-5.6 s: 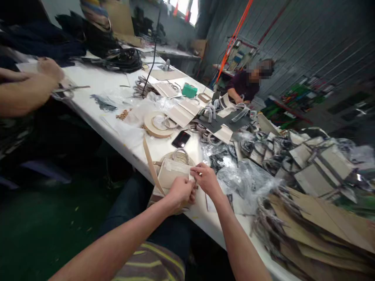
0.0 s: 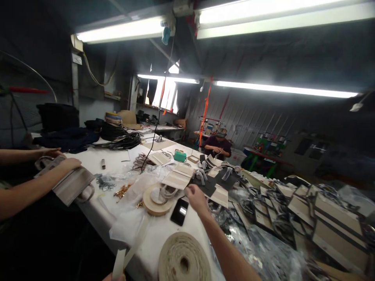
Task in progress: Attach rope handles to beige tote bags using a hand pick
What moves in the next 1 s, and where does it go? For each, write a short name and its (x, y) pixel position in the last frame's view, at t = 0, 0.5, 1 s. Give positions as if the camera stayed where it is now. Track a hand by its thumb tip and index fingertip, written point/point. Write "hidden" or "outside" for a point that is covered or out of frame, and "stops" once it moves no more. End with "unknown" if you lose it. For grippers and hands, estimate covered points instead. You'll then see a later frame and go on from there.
right hand: (187, 188)/(188, 188) outside/(204, 274) outside

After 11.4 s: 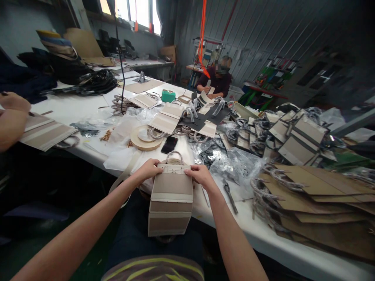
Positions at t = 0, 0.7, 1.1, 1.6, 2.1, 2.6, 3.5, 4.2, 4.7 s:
small shiny metal plate: hidden hidden hidden hidden hidden hidden (209, 156) (177, 171) (171, 172)
right hand: (185, 171)/(187, 174) (183, 173)/(184, 166) (185, 173)/(184, 167) (184, 173)/(184, 165) (187, 173)/(186, 165) (188, 172)/(186, 166) (212, 156)/(210, 155) (179, 170)/(177, 169) (175, 172)/(170, 172)

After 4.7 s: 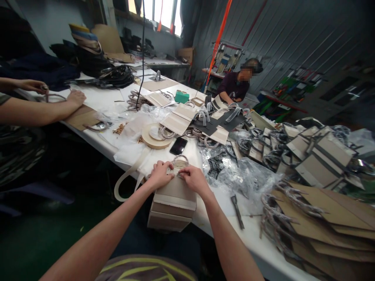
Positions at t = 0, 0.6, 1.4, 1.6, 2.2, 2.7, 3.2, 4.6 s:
dark metal hand pick: (237, 212) (237, 212) (237, 212) (237, 212) (236, 201) (246, 215) (190, 168) (184, 170)
right hand: (182, 174)/(178, 173) (182, 173)/(177, 174) (186, 180)/(176, 177) (185, 180)/(176, 178) (235, 196)/(242, 195) (255, 198)/(252, 203) (193, 152)/(191, 168) (190, 150)/(191, 166)

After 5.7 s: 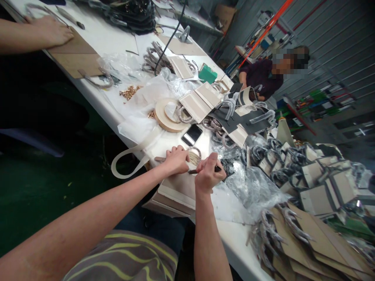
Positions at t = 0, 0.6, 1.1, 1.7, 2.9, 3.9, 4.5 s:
dark metal hand pick: (202, 170) (199, 162) (199, 174) (201, 169) (204, 167) (196, 163) (198, 166)
right hand: (215, 152)/(205, 168) (212, 131)/(211, 148) (212, 158)/(200, 172) (217, 149)/(207, 168) (227, 145)/(216, 162) (207, 143)/(199, 159) (213, 147)/(202, 163)

